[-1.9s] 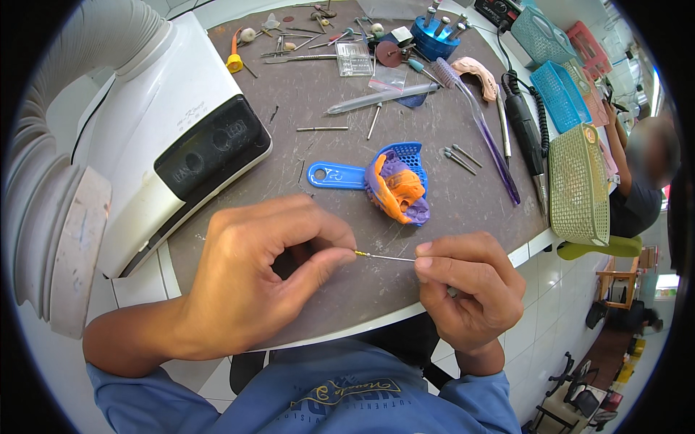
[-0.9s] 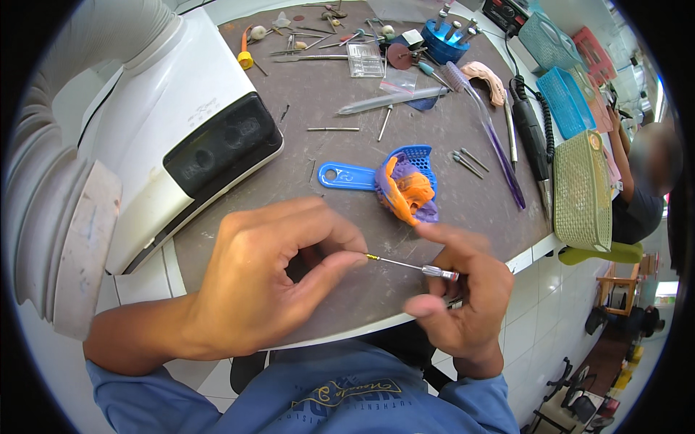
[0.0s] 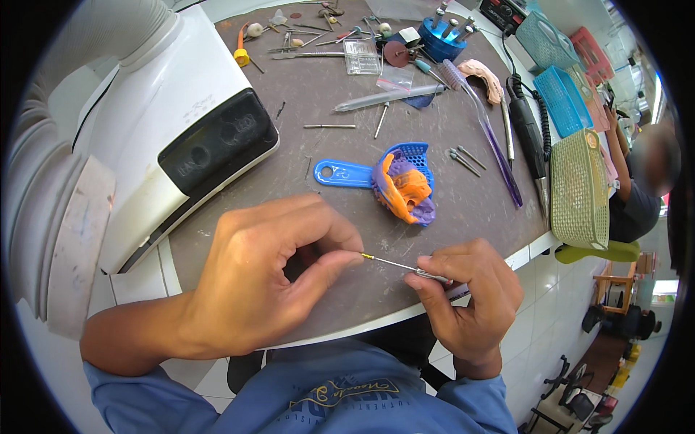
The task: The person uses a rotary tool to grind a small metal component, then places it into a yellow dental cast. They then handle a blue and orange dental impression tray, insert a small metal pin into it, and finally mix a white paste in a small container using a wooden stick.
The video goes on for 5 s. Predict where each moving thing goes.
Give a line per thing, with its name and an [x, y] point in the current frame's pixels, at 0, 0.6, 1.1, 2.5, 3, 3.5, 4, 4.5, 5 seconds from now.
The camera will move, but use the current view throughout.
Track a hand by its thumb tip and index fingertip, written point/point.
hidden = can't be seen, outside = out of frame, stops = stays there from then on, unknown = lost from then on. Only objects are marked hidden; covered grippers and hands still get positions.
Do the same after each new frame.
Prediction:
small gold metal pin: [367, 256] [366, 258] hidden [460, 238] [426, 241] [356, 212] [365, 228] stops
small silver screwdriver: [417, 271] [411, 262] [404, 267] [469, 180] stops
blue dental impression tray with orange and purple putty: [397, 182] [397, 182] [397, 182] [398, 184] [397, 228] [298, 238] [300, 242] stops
left hand: [341, 256]/[342, 252] [344, 268]/[361, 254] [337, 265]/[348, 259] [386, 261]/[380, 145] [395, 309]/[366, 164] [293, 273]/[293, 225] [288, 284]/[287, 227] [293, 286]/[298, 232] [289, 297]/[301, 235]
right hand: [402, 279]/[423, 260] [401, 271]/[420, 252] [397, 278]/[415, 258] [454, 246]/[470, 226] [426, 246]/[439, 226] [379, 219]/[383, 198] [376, 233]/[381, 209] [373, 232]/[378, 206] [373, 231]/[375, 204]

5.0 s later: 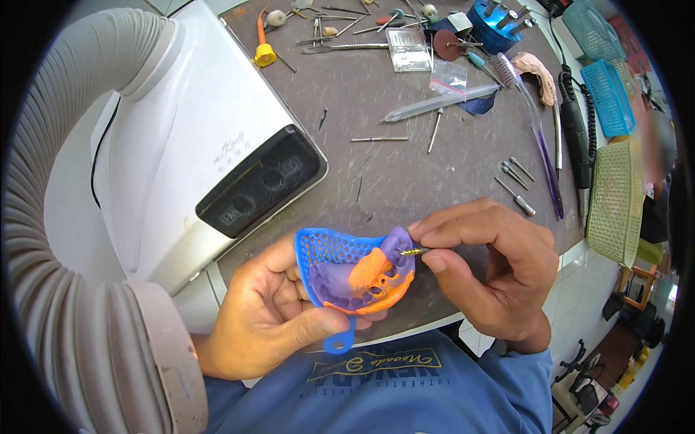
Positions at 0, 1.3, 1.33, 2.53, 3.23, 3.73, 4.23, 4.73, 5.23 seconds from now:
small gold metal pin: [413, 253] [419, 262] [417, 263] [407, 292] [356, 286] [355, 294] [358, 288] [359, 290] hidden
blue dental impression tray with orange and purple putty: [352, 273] [344, 260] [343, 262] [381, 285] hidden hidden [353, 328] [370, 292] [349, 288]
left hand: [344, 324]/[351, 255] [334, 304]/[319, 212] [335, 305]/[326, 220] [366, 325]/[345, 238] [248, 305]/[275, 253] unknown
right hand: [423, 256]/[428, 235] [423, 266]/[431, 246] [422, 267]/[430, 248] [420, 296]/[431, 273] [364, 301]/[365, 275] [368, 304]/[372, 278] [373, 295]/[371, 268] [365, 303]/[382, 273] [341, 336]/[348, 315]

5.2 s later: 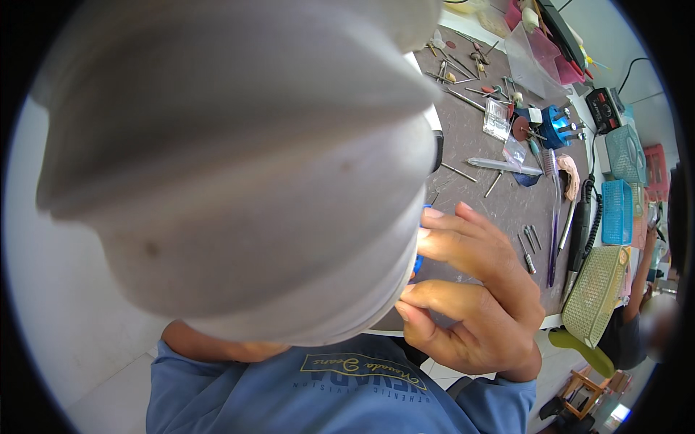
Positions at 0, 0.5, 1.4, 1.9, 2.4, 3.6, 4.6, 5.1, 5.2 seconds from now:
blue dental impression tray with orange and purple putty: [418, 264] [412, 244] [411, 243] [423, 221] hidden [421, 226] [359, 257] [392, 264] [393, 267]
left hand: [341, 276]/[341, 211] [336, 294]/[326, 215] [346, 309]/[323, 223] [347, 309]/[324, 222] [344, 317]/[327, 228] [347, 325]/[323, 230] [349, 316]/[317, 229] [375, 316]/[355, 237] [380, 322]/[356, 239]
right hand: [394, 305]/[415, 284] [392, 300]/[411, 289] [391, 300]/[411, 288] [396, 297]/[402, 288] [399, 296]/[398, 286] [392, 306]/[409, 290] [395, 323]/[400, 304] [410, 306]/[428, 300] [414, 310]/[434, 304]

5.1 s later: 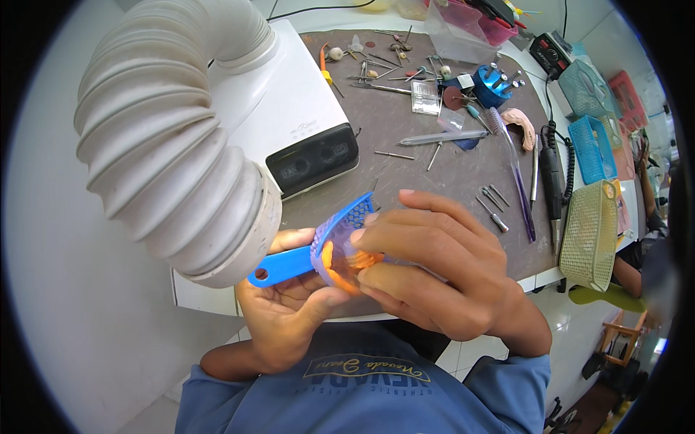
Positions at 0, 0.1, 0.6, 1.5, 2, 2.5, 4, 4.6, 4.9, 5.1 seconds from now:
blue dental impression tray with orange and purple putty: [341, 250] [341, 251] [346, 254] [334, 245] [342, 245] [323, 226] [628, 324] [631, 203] stops
left hand: [338, 300]/[302, 232] [343, 304]/[303, 233] [359, 319]/[315, 241] [351, 316]/[304, 235] [343, 298]/[291, 225] [301, 260]/[273, 199] [529, 325]/[531, 284] [399, 264]/[395, 236] [405, 252]/[400, 234] [411, 249]/[397, 221]
right hand: [370, 285]/[377, 274] [374, 288]/[384, 276] [377, 294]/[392, 283] [372, 289]/[383, 279] [409, 247]/[425, 233] [460, 130]/[463, 129] [635, 313]/[637, 303] [626, 209]/[627, 209] [623, 206]/[631, 212] [613, 212]/[624, 222]

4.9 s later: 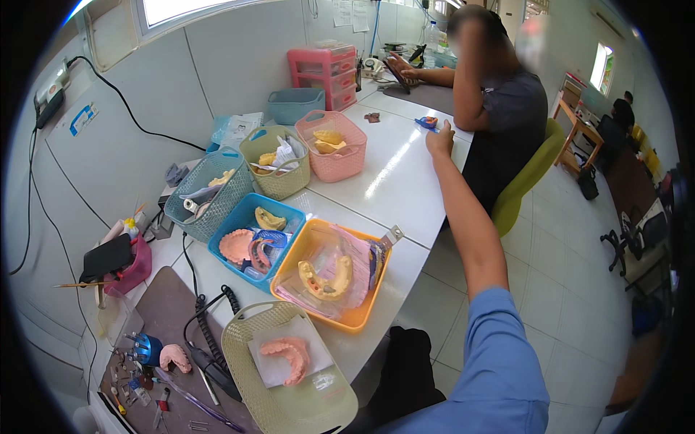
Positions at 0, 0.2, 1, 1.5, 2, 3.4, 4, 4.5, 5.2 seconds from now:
blue dental impression tray with orange and purple putty: [428, 124] [441, 79] stops
light green basket with pink dental cast: [289, 369] [289, 369] [289, 369] [289, 369] [289, 369] [289, 369] [304, 373] [434, 151] [399, 159]
round clear container of white paste: [96, 322] [96, 322] [96, 322] [96, 322] [96, 322] [127, 325] [86, 331] [82, 378] [286, 380]
thin wooden-handled brush: [85, 284] [85, 284] [85, 284] [85, 284] [85, 284] [400, 243] [400, 385] [509, 193] [422, 301]
left hand: outside outside outside outside/[211, 433] outside [115, 327]/[117, 337] [80, 337]/[89, 343] [74, 391]/[83, 383] [263, 380]/[267, 369]
right hand: [428, 132]/[442, 120] [424, 156]/[446, 139] [454, 165]/[461, 169] [441, 204]/[450, 200] [400, 113]/[388, 105] [351, 242]/[349, 243] [380, 388]/[378, 386] [485, 183]/[471, 183] [401, 298]/[410, 292]

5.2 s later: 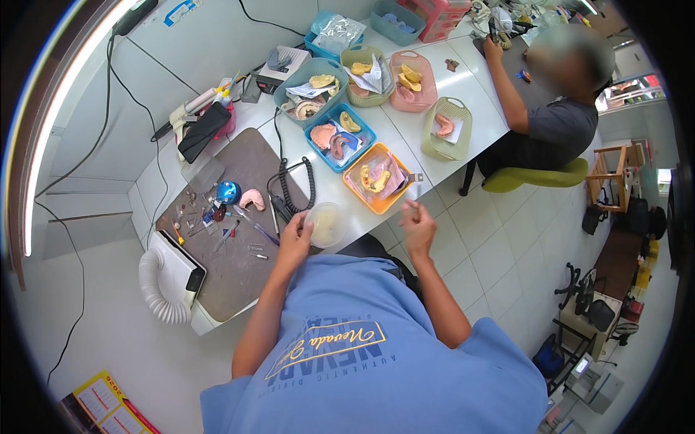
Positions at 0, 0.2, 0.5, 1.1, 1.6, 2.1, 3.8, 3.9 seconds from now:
orange basket with yellow dental cast: [379, 178] [380, 176] [404, 166] [405, 158] stops
round clear container of white paste: [326, 225] [342, 218] [344, 211] stops
thin wooden-handled brush: [414, 212] [398, 206] [414, 219] [410, 228] [413, 236] [397, 244] [375, 208] [377, 209]
white dispensing gun with yellow tip: [185, 114] [185, 114] [185, 114] [185, 114] [197, 105] [179, 104] [305, 145] [305, 144]
left hand: [310, 220]/[311, 213] [326, 217]/[325, 206] [333, 211]/[326, 197] [171, 150]/[170, 143] [198, 108]/[200, 101] [183, 109]/[185, 95] [296, 150]/[318, 129] [296, 150]/[318, 128]
right hand: [404, 205]/[410, 202] [387, 203]/[397, 194] [407, 189]/[418, 183] [408, 220]/[400, 214] [408, 234]/[401, 231] [394, 240]/[386, 237] [364, 220]/[369, 210] [368, 221]/[373, 212]

